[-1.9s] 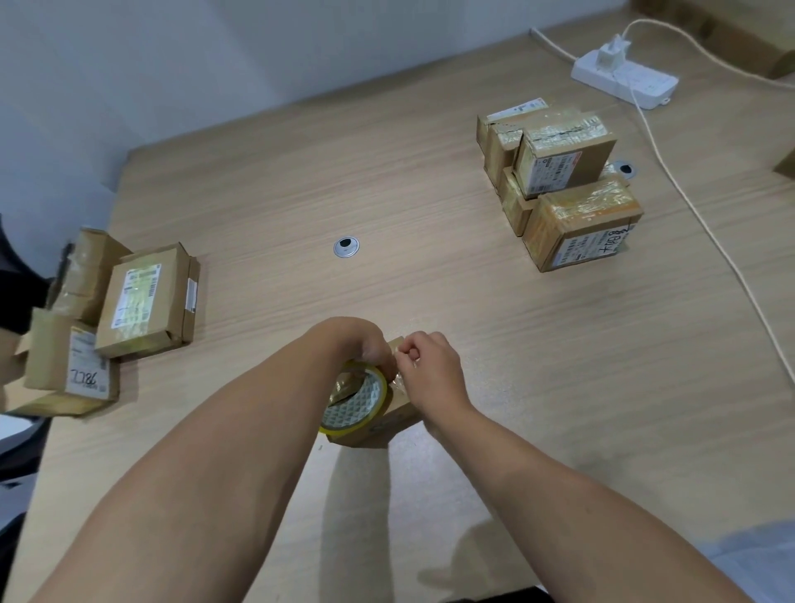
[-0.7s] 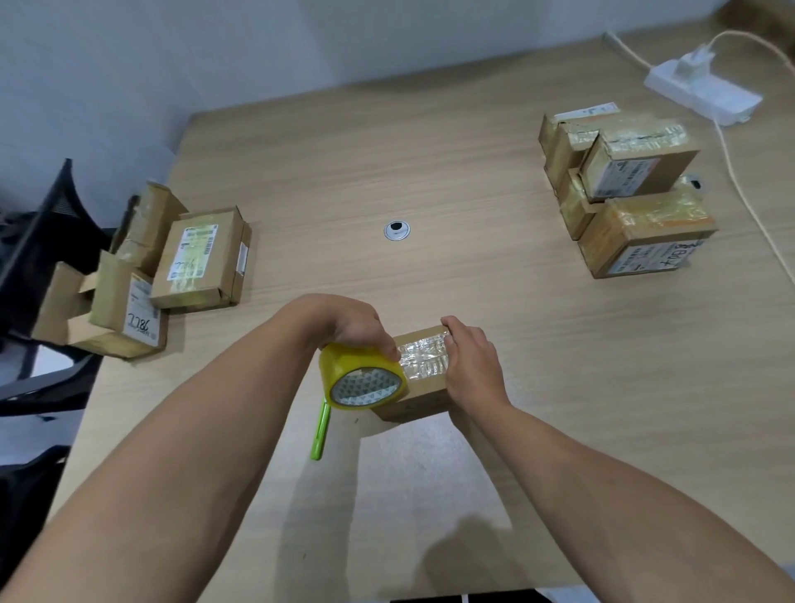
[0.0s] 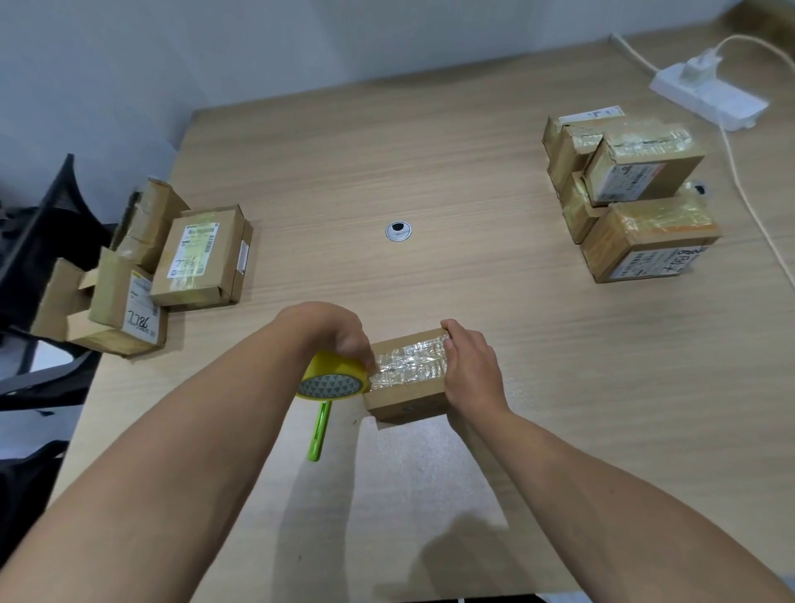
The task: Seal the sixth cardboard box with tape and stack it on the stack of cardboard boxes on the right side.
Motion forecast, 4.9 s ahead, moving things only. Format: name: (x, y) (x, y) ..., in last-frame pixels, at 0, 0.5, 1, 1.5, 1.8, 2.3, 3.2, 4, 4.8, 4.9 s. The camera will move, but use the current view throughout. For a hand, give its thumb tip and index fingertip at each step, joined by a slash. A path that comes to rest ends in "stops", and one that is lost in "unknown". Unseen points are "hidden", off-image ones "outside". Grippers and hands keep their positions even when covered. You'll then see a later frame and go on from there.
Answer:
small brown cardboard box: (409, 374) (406, 375) (405, 373) (405, 373) (405, 376) (417, 375) (435, 345) (408, 369) (409, 361) (409, 361)
yellow tape roll: (333, 375) (325, 391) (325, 395) (327, 399) (330, 400) (344, 405) (382, 326) (425, 326) (384, 329) (380, 330)
left hand: (378, 366)/(347, 359) (378, 374)/(338, 373) (374, 370)/(343, 386) (369, 370)/(350, 388) (370, 369)/(352, 388) (379, 366)/(363, 382) (389, 300)/(357, 319) (453, 284)/(427, 304) (412, 288)/(384, 310) (407, 290)/(380, 313)
right hand: (453, 338)/(445, 322) (453, 339)/(443, 323) (453, 339)/(442, 325) (451, 339)/(441, 324) (433, 338)/(447, 315) (422, 350)/(449, 314) (472, 322)/(476, 305) (440, 382)/(434, 321) (410, 383)/(427, 306) (409, 384)/(427, 306)

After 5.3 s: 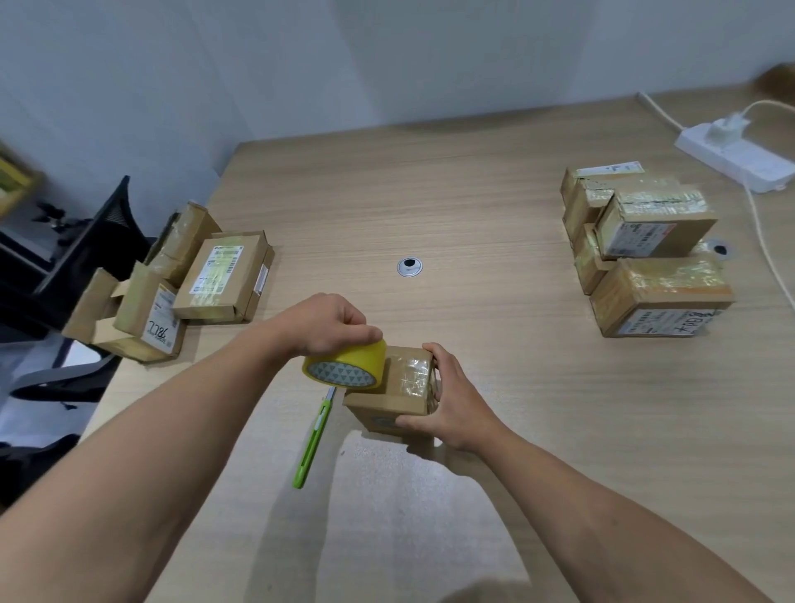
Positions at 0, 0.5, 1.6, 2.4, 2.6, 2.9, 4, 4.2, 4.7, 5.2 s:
small brown cardboard box: (394, 390) (396, 393) (391, 388) (392, 392) (401, 391) (413, 389) (423, 400) stops
yellow tape roll: (345, 363) (349, 363) (311, 387) (320, 398) (324, 395) (340, 378) (419, 367) (435, 365) (446, 367) (413, 371)
left hand: (379, 328)/(343, 345) (369, 319)/(336, 348) (347, 354)/(312, 376) (352, 360)/(324, 387) (358, 358)/(328, 383) (364, 347)/(336, 365) (440, 331)/(406, 355) (457, 328)/(428, 355) (471, 343)/(452, 366) (432, 347)/(405, 366)
right hand: (394, 421)/(420, 343) (397, 425)/(421, 347) (398, 427)/(418, 345) (403, 369)/(417, 354) (416, 369)/(420, 353) (443, 360)/(443, 337) (479, 362)/(467, 354) (472, 349)/(468, 342) (471, 363)/(456, 342) (471, 362)/(465, 343)

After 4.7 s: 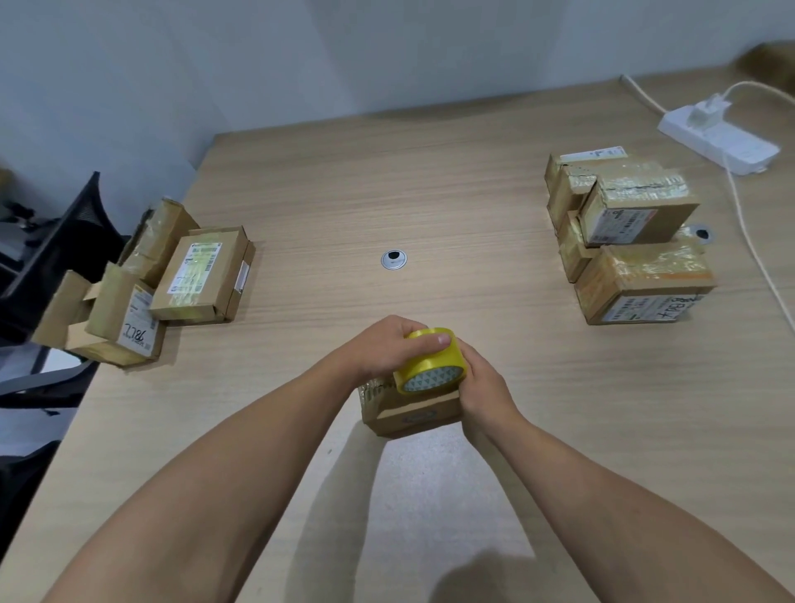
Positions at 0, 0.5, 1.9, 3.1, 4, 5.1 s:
small brown cardboard box: (411, 400) (413, 396) (408, 386) (404, 387) (405, 388) (412, 378)
yellow tape roll: (429, 362) (395, 367) (331, 387) (329, 415) (338, 411) (335, 365)
left hand: (453, 337)/(435, 361) (414, 342)/(388, 362) (361, 364)/(334, 381) (358, 389)/(329, 402) (353, 387)/(344, 356) (344, 345)/(351, 345)
right hand: (456, 355)/(440, 334) (456, 354)/(450, 336) (436, 351)/(448, 336) (435, 353)/(448, 338) (435, 353)/(448, 339) (459, 361)/(442, 363)

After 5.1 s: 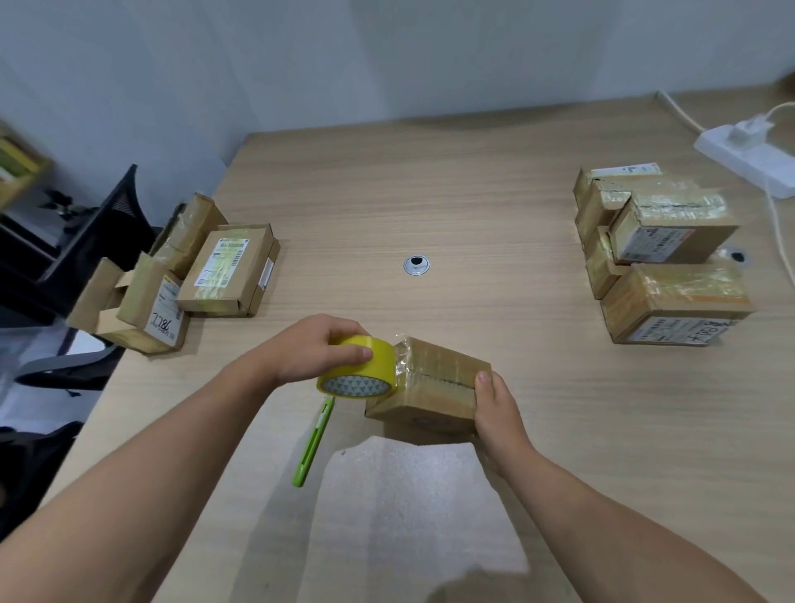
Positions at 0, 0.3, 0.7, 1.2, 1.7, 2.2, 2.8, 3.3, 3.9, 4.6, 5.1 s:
small brown cardboard box: (430, 387) (433, 386) (425, 390) (434, 399) (440, 401) (443, 402) (434, 394) (413, 390) (436, 390) stops
yellow tape roll: (358, 368) (370, 368) (384, 359) (428, 354) (454, 358) (432, 362) (395, 368) (363, 366) (352, 387) (357, 398) (357, 398)
green utility knife: (313, 440) (313, 440) (313, 440) (313, 440) (313, 440) (313, 440) (313, 440) (313, 440) (313, 440) (298, 419) (267, 386)
left hand: (369, 350)/(374, 350) (376, 345)/(382, 352) (401, 334)/(403, 337) (457, 322)/(447, 337) (478, 335)/(451, 353) (461, 335)/(436, 351) (416, 345)/(394, 357) (365, 332)/(359, 354) (328, 355)/(334, 379) (308, 411)/(312, 407) (294, 396)/(287, 398)
right hand: (479, 372)/(461, 373) (485, 368)/(493, 351) (475, 370)/(476, 359) (463, 343)/(455, 334) (472, 365)/(455, 337) (474, 354)/(465, 335) (456, 356)/(455, 335) (421, 387)/(437, 339) (391, 384)/(413, 328) (386, 375)/(404, 343) (408, 363)/(414, 351)

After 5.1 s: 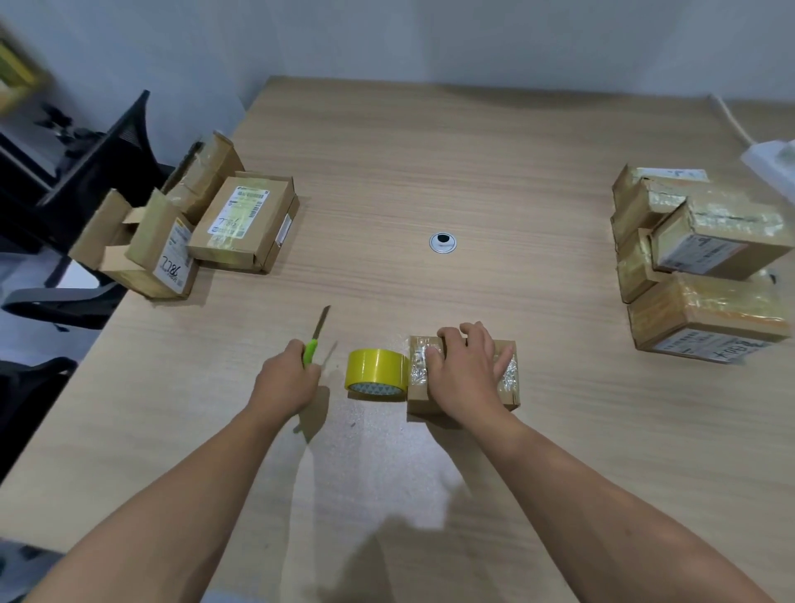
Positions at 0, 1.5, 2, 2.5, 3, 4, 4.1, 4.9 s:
yellow tape roll: (376, 373) (376, 373) (376, 373) (376, 373) (378, 375) (354, 407) (352, 400) (295, 402)
green utility knife: (309, 352) (339, 325) (336, 396) (328, 398) (320, 414) stops
left hand: (310, 362)/(303, 362) (340, 320)/(340, 315) (338, 384)/(329, 382) (333, 368)/(322, 373) (401, 358)/(407, 355) (359, 367)/(364, 370) (355, 361)/(359, 365) (285, 363)/(300, 360)
right hand: (436, 343)/(441, 331) (438, 345)/(440, 328) (437, 347)/(440, 329) (438, 347)/(440, 328) (438, 346)/(441, 326) (437, 347)/(441, 328) (437, 346)/(439, 325) (313, 351)/(315, 362)

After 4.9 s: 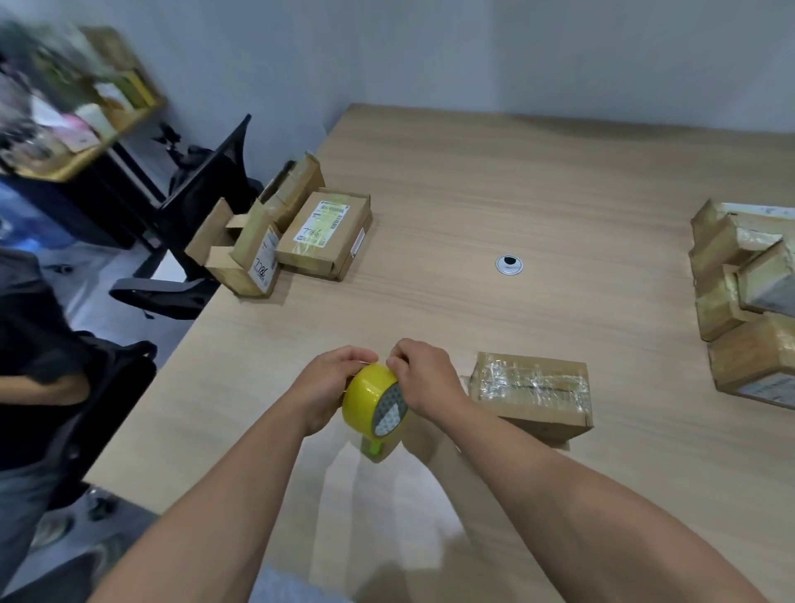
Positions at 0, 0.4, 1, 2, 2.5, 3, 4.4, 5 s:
small brown cardboard box: (529, 395) (529, 395) (529, 395) (529, 395) (529, 395) (513, 393) (526, 393) (526, 394)
yellow tape roll: (374, 400) (313, 390) (306, 392) (312, 379) stops
left hand: (364, 364)/(378, 362) (324, 381)/(333, 373) (281, 412)/(291, 419) (282, 377)/(275, 387) (379, 324)/(392, 327) (484, 353)/(476, 331) (492, 371)/(480, 340) (494, 366)/(492, 339)
right hand: (392, 355)/(393, 366) (333, 346)/(331, 357) (345, 342)/(340, 350) (357, 340)/(368, 337) (431, 321)/(429, 312) (553, 365)/(560, 343) (585, 374)/(583, 365) (574, 369)/(581, 360)

